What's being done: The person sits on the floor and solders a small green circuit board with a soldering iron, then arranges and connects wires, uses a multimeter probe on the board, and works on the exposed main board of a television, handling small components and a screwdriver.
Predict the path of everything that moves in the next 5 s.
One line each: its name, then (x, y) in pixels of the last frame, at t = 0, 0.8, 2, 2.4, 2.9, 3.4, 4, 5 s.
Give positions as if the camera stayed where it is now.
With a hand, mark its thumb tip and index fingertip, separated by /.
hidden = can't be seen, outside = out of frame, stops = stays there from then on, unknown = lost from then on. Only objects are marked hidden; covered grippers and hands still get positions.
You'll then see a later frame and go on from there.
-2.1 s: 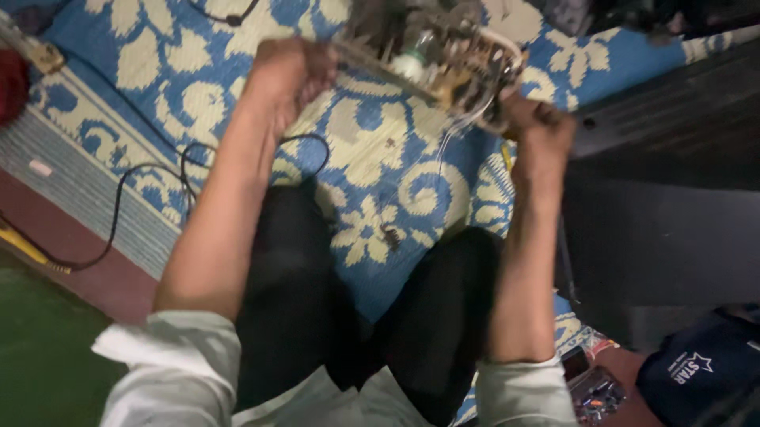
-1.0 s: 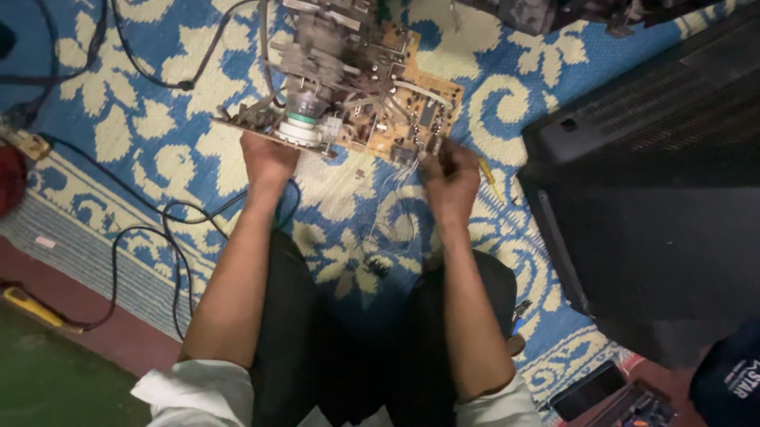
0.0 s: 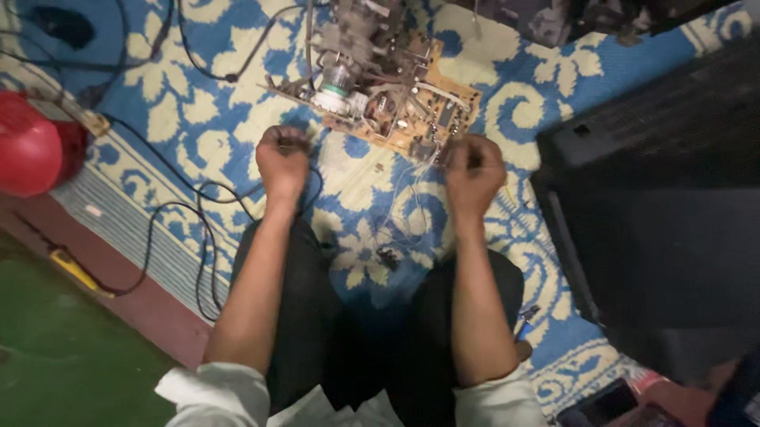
left hand: (298, 125)/(302, 124) (307, 126)/(303, 120) (228, 145)/(218, 145) (254, 209)/(253, 214) (260, 205)/(260, 204) (259, 209)/(262, 204) (265, 206)/(267, 204) (269, 208)/(270, 205)
right hand: (460, 138)/(460, 138) (433, 143)/(435, 144) (497, 173)/(494, 169) (389, 173)/(428, 176) (433, 189)/(425, 184) (418, 216)/(410, 211) (440, 194)/(451, 188) (438, 145)/(442, 132)

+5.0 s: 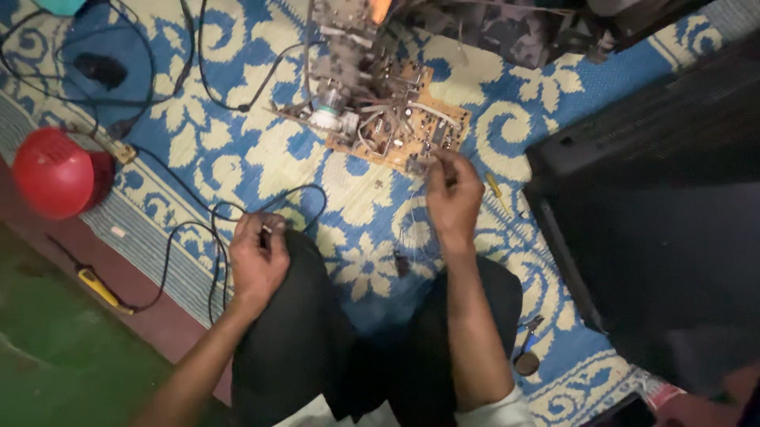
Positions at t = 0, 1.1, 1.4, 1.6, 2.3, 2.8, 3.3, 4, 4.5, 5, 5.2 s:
left hand: (277, 225)/(278, 222) (290, 228)/(293, 222) (289, 228)/(292, 223) (289, 227)/(292, 223) (289, 226)/(292, 221) (286, 226)/(291, 222) (280, 227)/(284, 224) (290, 229)/(292, 223) stops
right hand: (432, 162)/(435, 151) (379, 155)/(389, 129) (388, 152)/(395, 121) (411, 117)/(400, 109) (377, 101)/(380, 91) (365, 94)/(382, 85) (365, 130)/(360, 127) (368, 112)/(366, 108) (465, 97)/(458, 76) (438, 140)/(415, 118) (428, 144)/(411, 120)

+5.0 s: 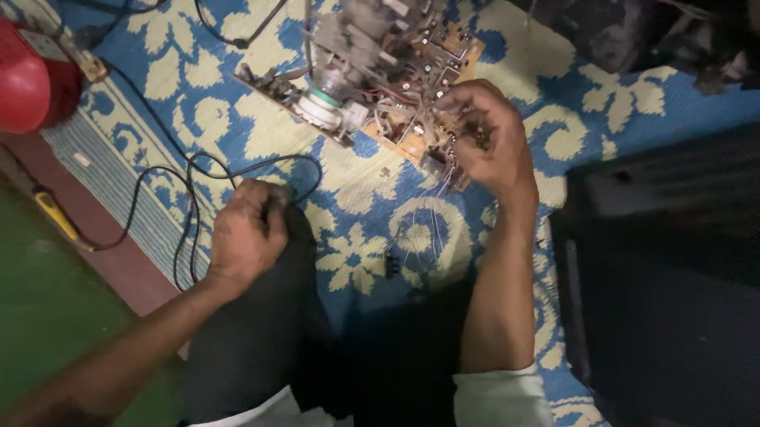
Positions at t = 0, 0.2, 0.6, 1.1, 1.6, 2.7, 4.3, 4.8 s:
red round extension reel: (33, 78) (33, 78) (33, 78) (33, 78) (33, 78) outside hidden hidden
black two-pin power plug with cord: (89, 36) (89, 36) (89, 36) (89, 36) (89, 36) (63, 34) hidden hidden
left hand: (276, 201)/(281, 197) (275, 200)/(279, 197) (277, 202)/(282, 197) (277, 206)/(281, 196) (207, 154)/(195, 135) (78, 112)/outside unknown
right hand: (468, 139)/(447, 106) (455, 142)/(442, 108) (382, 141)/(446, 55) (422, 114)/(481, 55) (515, 222)/(544, 211) (80, 35)/(63, 18) unknown

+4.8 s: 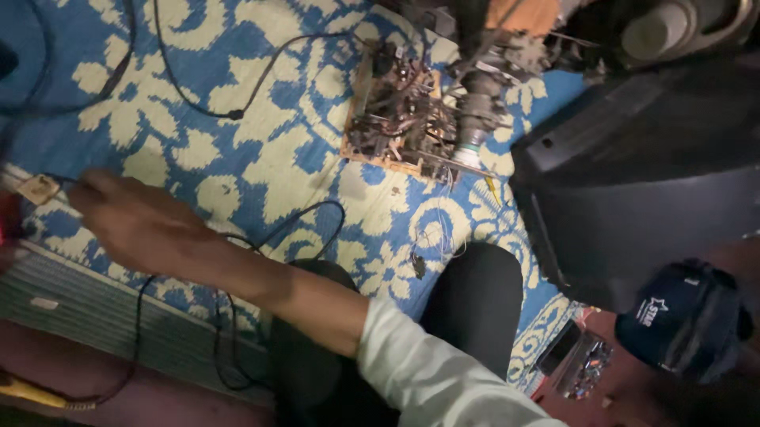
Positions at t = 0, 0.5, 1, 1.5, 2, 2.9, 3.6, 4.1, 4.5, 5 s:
right hand: (79, 216)/(56, 194) (163, 326)/(164, 315) (155, 373)/(169, 343) (164, 322)/(149, 300) (10, 153)/outside (226, 363)/(203, 329) (523, 163)/(492, 179) (511, 156)/(482, 176) (513, 158)/(482, 175) (523, 164)/(493, 182)

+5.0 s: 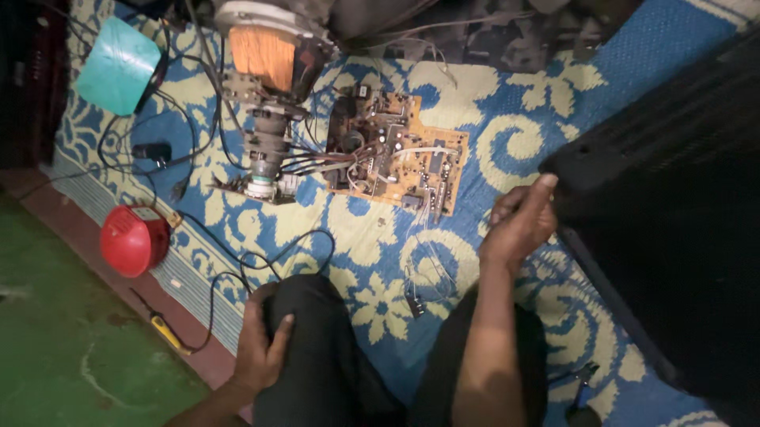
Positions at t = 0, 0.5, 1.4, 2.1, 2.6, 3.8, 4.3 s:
left hand: (288, 318)/(270, 287) (293, 319)/(272, 288) (294, 319)/(274, 291) (237, 186)/(244, 186) (325, 141)/(334, 124) (266, 167)/(264, 158) (293, 169)/(293, 160)
right hand: (555, 181)/(516, 208) (606, 184)/(550, 211) (615, 179)/(561, 206) (611, 190)/(556, 214) (609, 192)/(554, 217) (590, 188)/(549, 223) (598, 265)/(557, 292)

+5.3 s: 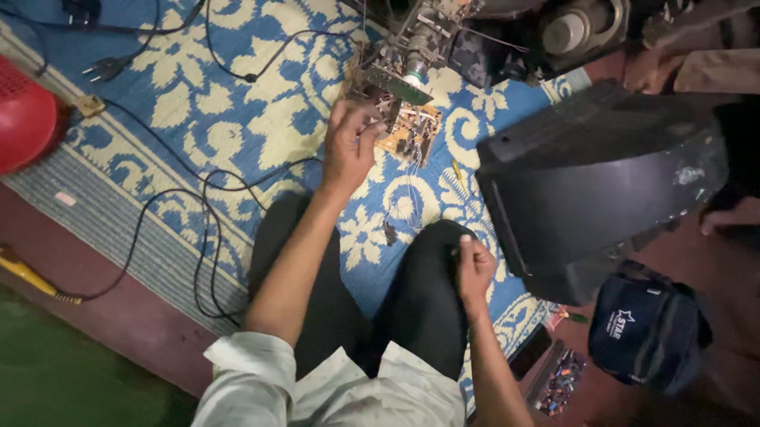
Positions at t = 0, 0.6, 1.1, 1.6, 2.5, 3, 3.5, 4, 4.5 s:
blue-handled cutting pliers: (474, 289) (474, 289) (474, 289) (474, 289) (474, 289) (474, 289) (503, 288) (539, 286) (350, 173)
left hand: (377, 123)/(376, 114) (406, 123)/(405, 115) (415, 114)/(412, 107) (415, 114)/(411, 107) (356, 117)/(357, 113) unknown
right hand: (466, 235)/(457, 255) (457, 230)/(456, 254) (455, 231)/(452, 252) (454, 230)/(451, 252) (527, 264)/(493, 273) outside/(624, 418) (462, 280)/(473, 277) (558, 289)/(547, 265) (331, 166)/(329, 171)

